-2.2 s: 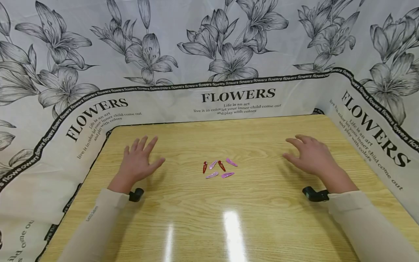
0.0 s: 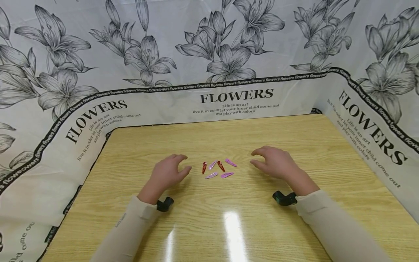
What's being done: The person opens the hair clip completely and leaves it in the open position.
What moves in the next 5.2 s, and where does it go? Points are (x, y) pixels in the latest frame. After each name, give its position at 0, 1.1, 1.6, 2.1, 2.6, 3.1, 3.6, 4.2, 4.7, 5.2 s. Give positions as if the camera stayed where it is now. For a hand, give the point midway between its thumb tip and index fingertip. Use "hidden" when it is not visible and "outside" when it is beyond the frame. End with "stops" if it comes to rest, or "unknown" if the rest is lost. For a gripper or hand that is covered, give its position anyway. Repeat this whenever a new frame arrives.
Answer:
left hand: (196, 163) (208, 169) (214, 172) (219, 174) (226, 175) stops
right hand: (258, 158) (249, 163) (246, 165) (243, 168) (241, 171) (239, 171) stops

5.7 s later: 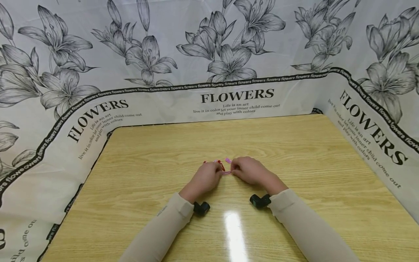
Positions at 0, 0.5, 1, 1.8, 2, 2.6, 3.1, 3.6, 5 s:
pink snap hair clip: (226, 172) (223, 167) (221, 160) (219, 151) (218, 150) (218, 142) stops
left hand: (228, 173) (225, 165) (222, 160) (220, 151) (220, 151) (219, 141) stops
right hand: (238, 172) (235, 166) (233, 160) (232, 149) (231, 148) (231, 141) stops

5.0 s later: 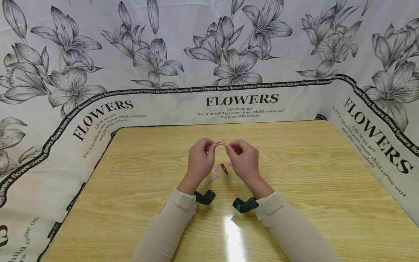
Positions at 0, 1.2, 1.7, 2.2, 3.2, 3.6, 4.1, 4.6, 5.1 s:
pink snap hair clip: (220, 144) (216, 144) (212, 146) (208, 149) (208, 156) stops
left hand: (222, 145) (218, 144) (213, 145) (210, 149) (210, 157) stops
right hand: (233, 145) (227, 148) (222, 150) (220, 151) (220, 156) stops

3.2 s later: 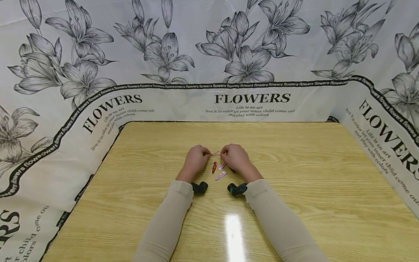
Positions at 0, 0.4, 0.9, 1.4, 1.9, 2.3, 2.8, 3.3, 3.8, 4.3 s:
left hand: (217, 155) (218, 156) (217, 156) (217, 156) (216, 156) (215, 155) (213, 157) (217, 162) (220, 168) (220, 170)
right hand: (228, 154) (228, 155) (227, 156) (227, 156) (227, 156) (228, 155) (229, 157) (233, 157) (232, 161) (232, 164)

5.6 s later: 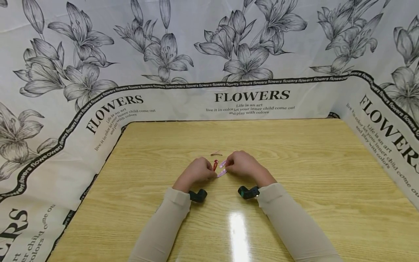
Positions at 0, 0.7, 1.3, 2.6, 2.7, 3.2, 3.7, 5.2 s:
light purple snap hair clip: (222, 173) (221, 173) (221, 172) (222, 163) (222, 163) (223, 155) (222, 152) (221, 148)
left hand: (220, 176) (221, 177) (220, 176) (224, 161) (224, 160) (224, 155) (224, 152) (222, 149)
right hand: (233, 169) (232, 171) (233, 172) (235, 165) (234, 165) (235, 157) (235, 153) (234, 150)

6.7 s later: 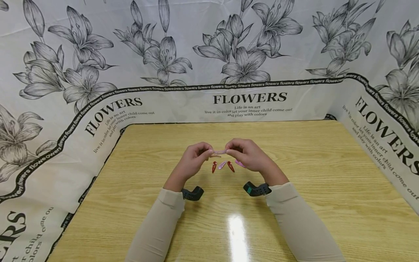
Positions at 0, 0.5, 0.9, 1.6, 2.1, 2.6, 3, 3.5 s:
left hand: (220, 152) (220, 151) (220, 151) (221, 153) (222, 153) (224, 154) (226, 156) (227, 156)

